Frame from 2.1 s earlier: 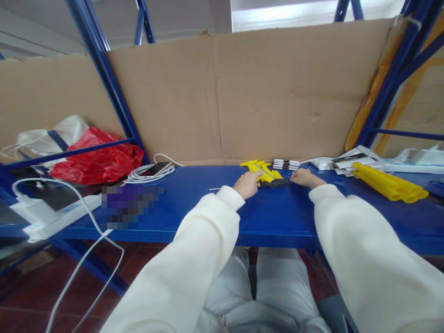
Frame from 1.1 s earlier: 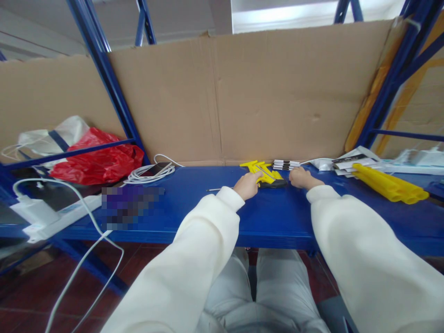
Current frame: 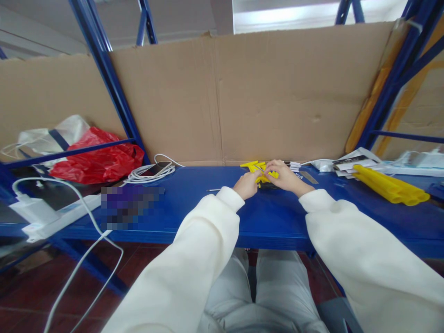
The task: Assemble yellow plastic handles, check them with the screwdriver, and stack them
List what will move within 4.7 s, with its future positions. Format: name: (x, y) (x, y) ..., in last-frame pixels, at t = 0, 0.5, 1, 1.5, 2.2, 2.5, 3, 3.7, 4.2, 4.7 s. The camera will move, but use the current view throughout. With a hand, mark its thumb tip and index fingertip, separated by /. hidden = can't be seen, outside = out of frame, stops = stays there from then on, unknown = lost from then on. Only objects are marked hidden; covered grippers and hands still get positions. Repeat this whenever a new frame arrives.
yellow plastic scraper handle: (261, 174) (261, 175) (261, 175) (259, 173) (253, 165) (245, 177) (253, 186) stops
left hand: (254, 184)/(262, 176) (254, 183)/(263, 176) (254, 184)/(263, 176) (254, 181)/(261, 173) (251, 175)/(259, 159) (254, 170)/(246, 155) (266, 180)/(264, 162) (266, 181)/(265, 165) stops
right hand: (266, 174)/(263, 176) (268, 175)/(261, 178) (268, 177)/(261, 180) (268, 171)/(268, 177) (285, 163)/(287, 169) (303, 178)/(303, 179) (303, 175)/(300, 178) (271, 164)/(273, 167) (269, 166)/(271, 169) (267, 167)/(270, 169)

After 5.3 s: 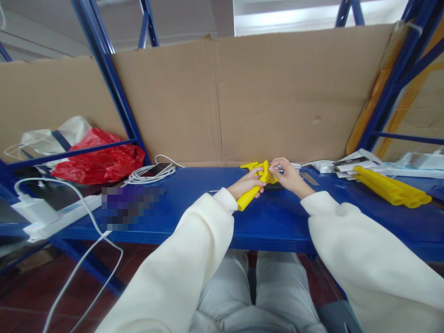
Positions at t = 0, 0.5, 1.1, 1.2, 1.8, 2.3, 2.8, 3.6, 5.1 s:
yellow plastic scraper handle: (254, 189) (255, 190) (255, 190) (255, 190) (256, 191) (256, 187) (243, 182) (241, 182) (243, 188)
black and yellow screwdriver: (268, 186) (268, 186) (268, 186) (268, 186) (268, 186) (268, 186) (263, 185) (276, 169) (303, 158)
left hand: (267, 185)/(266, 168) (267, 184)/(267, 168) (269, 184)/(268, 169) (269, 184)/(268, 169) (270, 185)/(269, 169) (272, 178)/(268, 160) (247, 172)/(241, 162) (248, 172)/(241, 164) (250, 180)/(243, 168)
right hand: (267, 168)/(271, 170) (270, 168)/(270, 170) (270, 168)/(271, 171) (270, 169)/(271, 171) (267, 168)/(271, 169) (269, 161)/(269, 161) (274, 189)/(276, 183) (285, 156)/(293, 160) (339, 147)/(340, 150)

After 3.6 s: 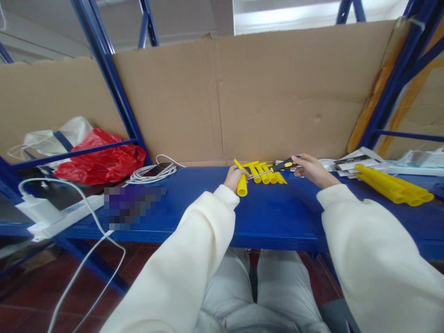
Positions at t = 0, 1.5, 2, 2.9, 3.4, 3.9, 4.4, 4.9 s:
black and yellow screwdriver: (277, 168) (304, 156) (303, 157) (302, 160) (298, 159) (296, 156) (293, 154) (293, 153)
right hand: (286, 155)/(294, 159) (341, 146)/(341, 148) (339, 145)/(341, 149) (331, 149)/(335, 154) (329, 145)/(328, 152) unknown

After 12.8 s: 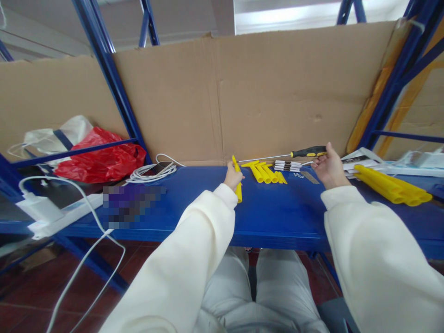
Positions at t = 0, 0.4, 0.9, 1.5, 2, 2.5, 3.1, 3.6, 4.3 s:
black and yellow screwdriver: (291, 154) (290, 155) (290, 156) (290, 156) (290, 154) (290, 155) (294, 160) (285, 167) (271, 175)

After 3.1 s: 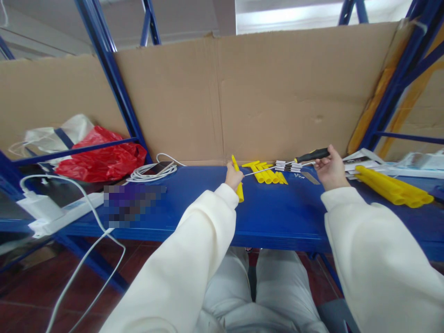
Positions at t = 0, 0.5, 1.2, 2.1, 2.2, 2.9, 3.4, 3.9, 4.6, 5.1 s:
yellow plastic scraper handle: (239, 182) (241, 183) (242, 183) (243, 184) (243, 184) (243, 183) (243, 181) (244, 183) (248, 182) (251, 184)
black and yellow screwdriver: (295, 161) (286, 167) (272, 175) (272, 181) stops
left hand: (243, 174)/(235, 162) (243, 177)/(243, 164) (245, 177)/(244, 167) (245, 177)/(245, 167) (245, 176)/(245, 167) (247, 176)/(243, 164) (249, 174)/(245, 167) (250, 173)/(247, 167) stops
right hand: (326, 143)/(331, 156) (311, 154)/(319, 159) (292, 170)/(292, 174) (291, 177)/(290, 180) (291, 177)/(290, 181) (292, 179)/(293, 180) (288, 179)/(291, 181) (290, 178)/(291, 180) (296, 170)/(297, 170) unknown

